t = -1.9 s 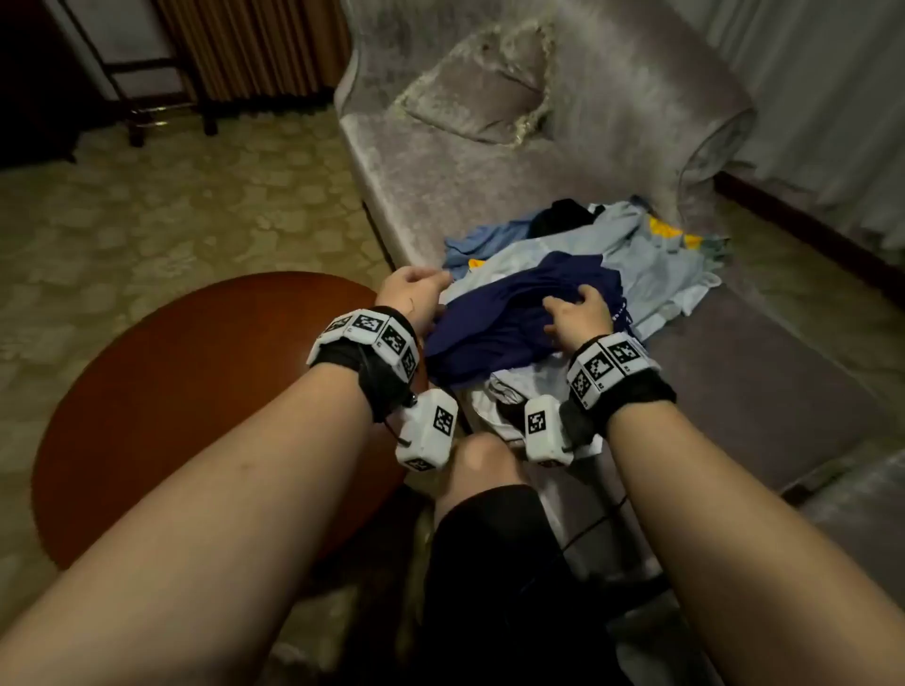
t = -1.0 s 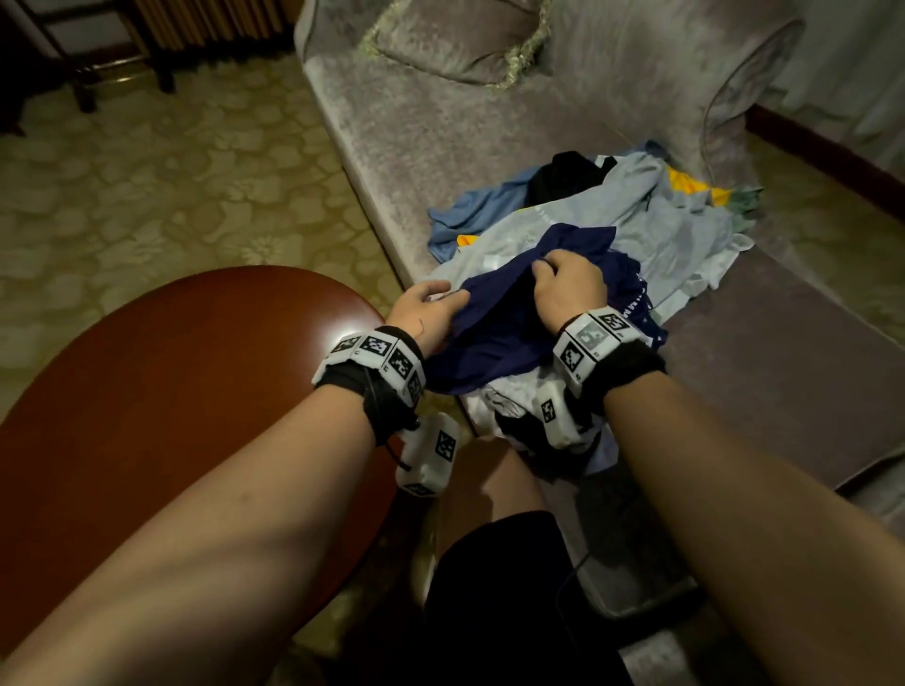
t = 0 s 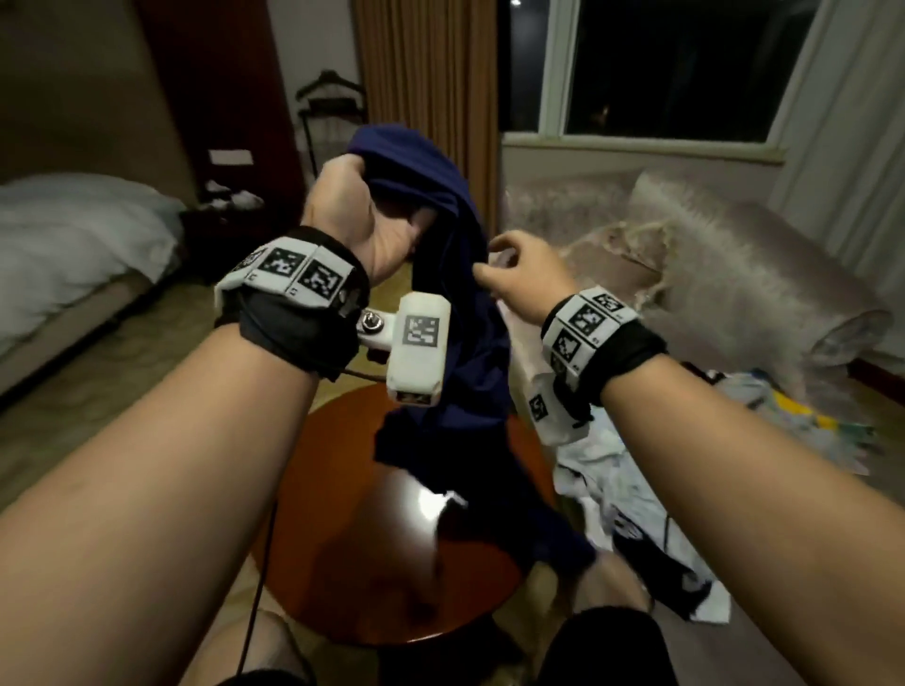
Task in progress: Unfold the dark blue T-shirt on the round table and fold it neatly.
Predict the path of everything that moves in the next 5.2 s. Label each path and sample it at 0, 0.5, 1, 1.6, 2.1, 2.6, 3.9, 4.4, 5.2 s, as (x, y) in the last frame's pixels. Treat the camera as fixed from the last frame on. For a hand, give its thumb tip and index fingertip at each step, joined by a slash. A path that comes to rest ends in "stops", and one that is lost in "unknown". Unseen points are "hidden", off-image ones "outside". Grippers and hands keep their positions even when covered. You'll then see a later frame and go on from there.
dark blue T-shirt: (464, 361) (295, 448) (354, 430) (394, 450) (416, 461) (393, 401) (400, 378) (409, 390) (467, 449)
left hand: (380, 157)/(416, 144) (312, 288)/(311, 281) (308, 278)/(333, 300) (403, 351)/(400, 356) (424, 348)/(434, 360) (334, 277)/(339, 302) (210, 182)/(200, 212) (219, 238)/(261, 264) (311, 309)/(318, 306)
right hand: (465, 269)/(483, 253) (309, 325)/(326, 296) (359, 326)/(381, 348) (426, 393)/(413, 398) (431, 432)/(421, 426) (458, 329)/(434, 339) (562, 137)/(549, 159) (539, 245)/(550, 247) (492, 245)/(493, 262)

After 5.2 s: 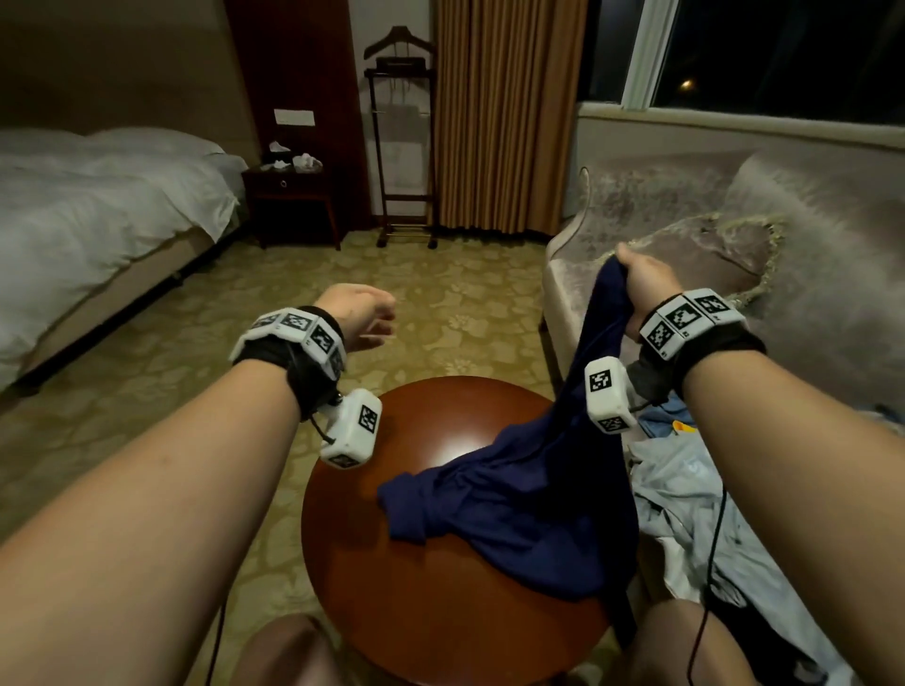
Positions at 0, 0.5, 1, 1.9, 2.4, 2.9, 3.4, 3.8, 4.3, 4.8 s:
dark blue T-shirt: (552, 481) (532, 412) (523, 410) (524, 426) (509, 392) (458, 356) (459, 347) (470, 169) (485, 475) (472, 562)
left hand: (392, 306)/(400, 303) (518, 342)/(508, 317) (463, 338)/(465, 345) (391, 331)/(398, 348) (265, 181)/(296, 196) (183, 38)/(244, 75) (307, 108)/(341, 126) outside (327, 466)/(308, 465) (380, 486)/(360, 507)
right hand: (610, 244)/(602, 263) (620, 161)/(580, 199) (679, 162)/(653, 181) (723, 216)/(705, 229) (785, 246)/(793, 241) (774, 96)/(737, 99) (623, 122)/(608, 140) outside (734, 425)/(740, 434) (621, 485)/(629, 498)

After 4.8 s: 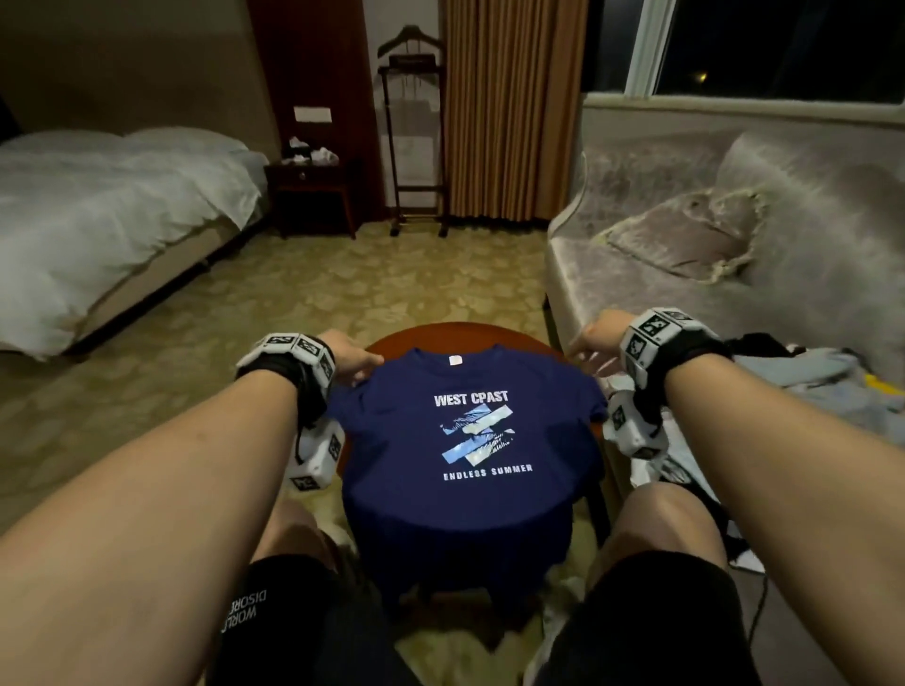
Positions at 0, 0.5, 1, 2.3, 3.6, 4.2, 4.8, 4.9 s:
dark blue T-shirt: (470, 460) (470, 460) (460, 438) (451, 438) (450, 433) (451, 438) (475, 441) (479, 448)
left hand: (384, 360)/(369, 377) (413, 407)/(397, 387) (364, 372)/(352, 363) (342, 378)/(330, 391) (380, 367)/(393, 370) (389, 396)/(373, 370) (505, 382)/(487, 356) (516, 385)/(500, 357)
right hand: (571, 359)/(578, 369) (450, 410)/(468, 385) (455, 403)/(472, 362) (408, 406)/(435, 364) (408, 406)/(434, 363) (442, 387)/(458, 369) (568, 375)/(580, 381) (567, 369)/(579, 386)

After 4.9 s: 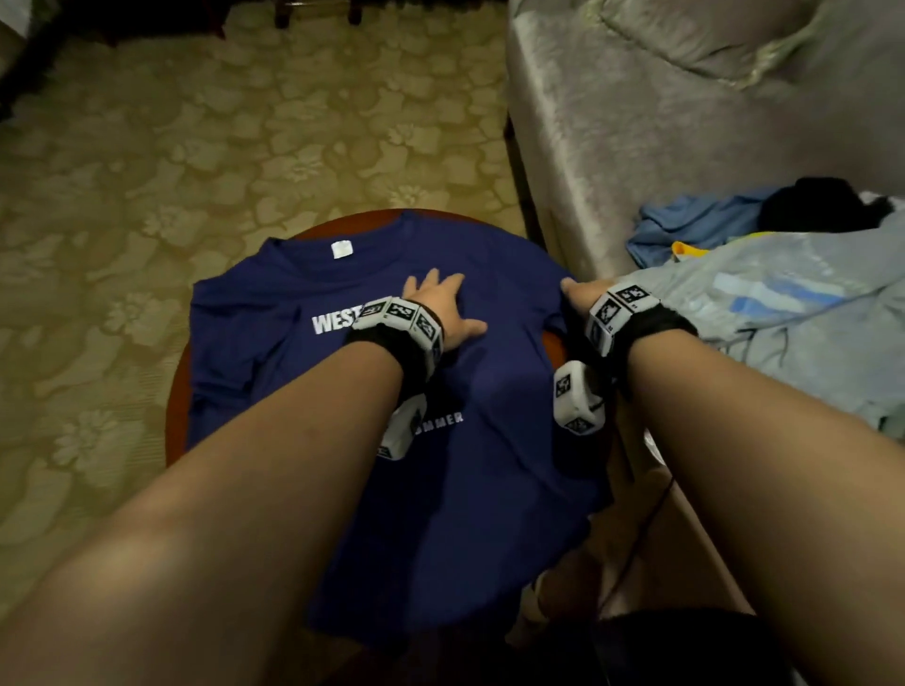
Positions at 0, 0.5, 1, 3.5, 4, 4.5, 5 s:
dark blue T-shirt: (438, 399) (428, 401) (426, 404) (384, 369) (383, 352) (379, 343) (360, 393)
left hand: (485, 325)/(456, 272) (487, 348)/(461, 287) (441, 274)/(425, 246) (223, 383)/(217, 379) unknown
right hand: (563, 285)/(578, 302) (574, 233)/(567, 235) (530, 273)/(520, 279) (514, 364)/(512, 342) (537, 395)/(549, 379) (547, 333)/(559, 342) (680, 231)/(651, 218)

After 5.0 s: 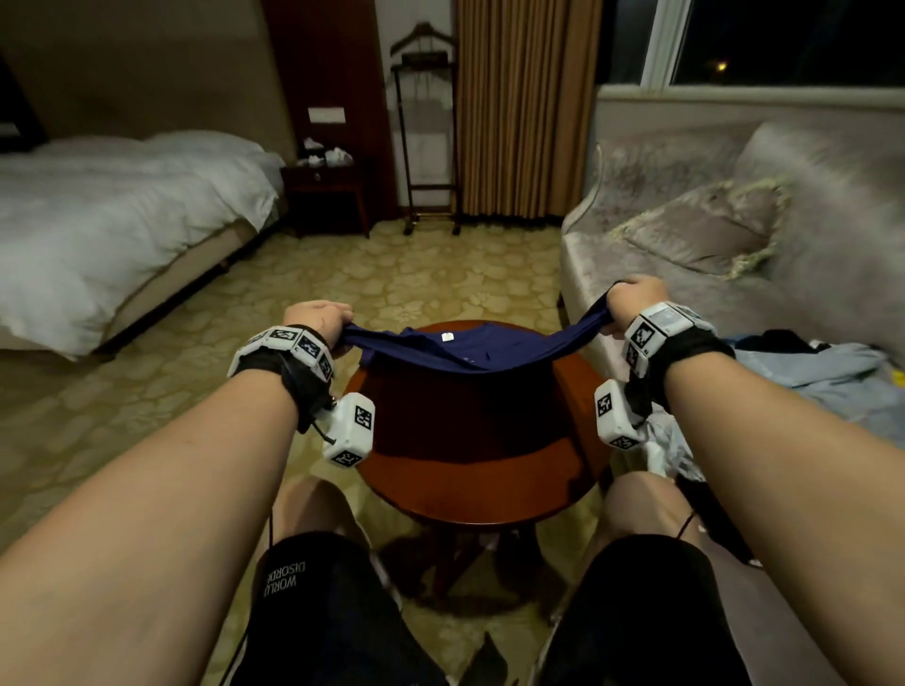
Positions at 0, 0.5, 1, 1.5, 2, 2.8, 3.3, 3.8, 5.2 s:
dark blue T-shirt: (474, 351) (474, 392) (489, 403) (473, 428) (469, 424) (465, 406) stops
left hand: (352, 316)/(356, 306) (317, 301)/(315, 308) (319, 312)/(319, 323) (344, 374)/(342, 390) (353, 339)/(347, 347) (356, 318)/(358, 329) (382, 310)/(356, 314) (412, 377)/(396, 363) (397, 381)/(369, 352)
right hand: (607, 292)/(601, 292) (671, 259)/(661, 261) (657, 274)/(662, 286) (597, 336)/(607, 346) (552, 322)/(559, 323) (561, 315)/(564, 318) (538, 310)/(558, 304) (510, 365)/(527, 348) (463, 411)/(479, 371)

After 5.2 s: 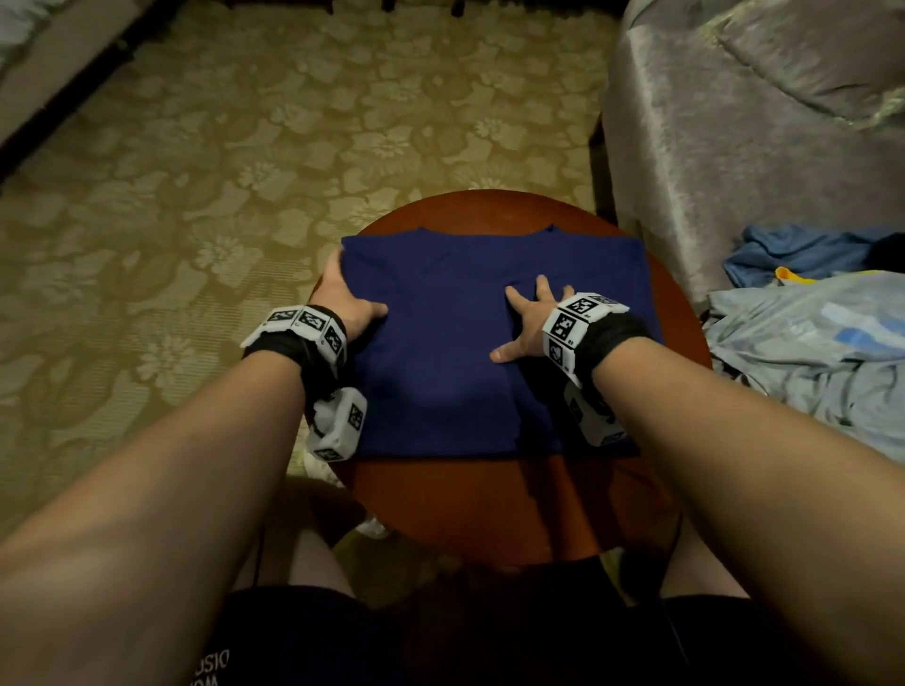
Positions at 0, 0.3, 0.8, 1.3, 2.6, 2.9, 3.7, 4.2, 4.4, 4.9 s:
dark blue T-shirt: (492, 347) (488, 351) (482, 351) (525, 355) (588, 360) (579, 358) (510, 316) (539, 337) (549, 344) (549, 344)
left hand: (385, 305)/(338, 252) (382, 334)/(379, 303) (377, 325)/(359, 272) (482, 292)/(475, 246) (579, 371)/(605, 382) (578, 419)/(550, 338) (461, 350)/(481, 310) (471, 360)/(443, 290) (454, 357)/(444, 296) (460, 335)/(421, 309)
right hand: (487, 359)/(509, 287) (486, 370)/(512, 297) (502, 398)/(518, 309) (619, 325)/(604, 331) (629, 361)/(629, 355) (635, 350)/(650, 321) (579, 303)/(575, 274) (594, 331)/(616, 304) (538, 362)/(580, 308) (565, 353)/(601, 310)

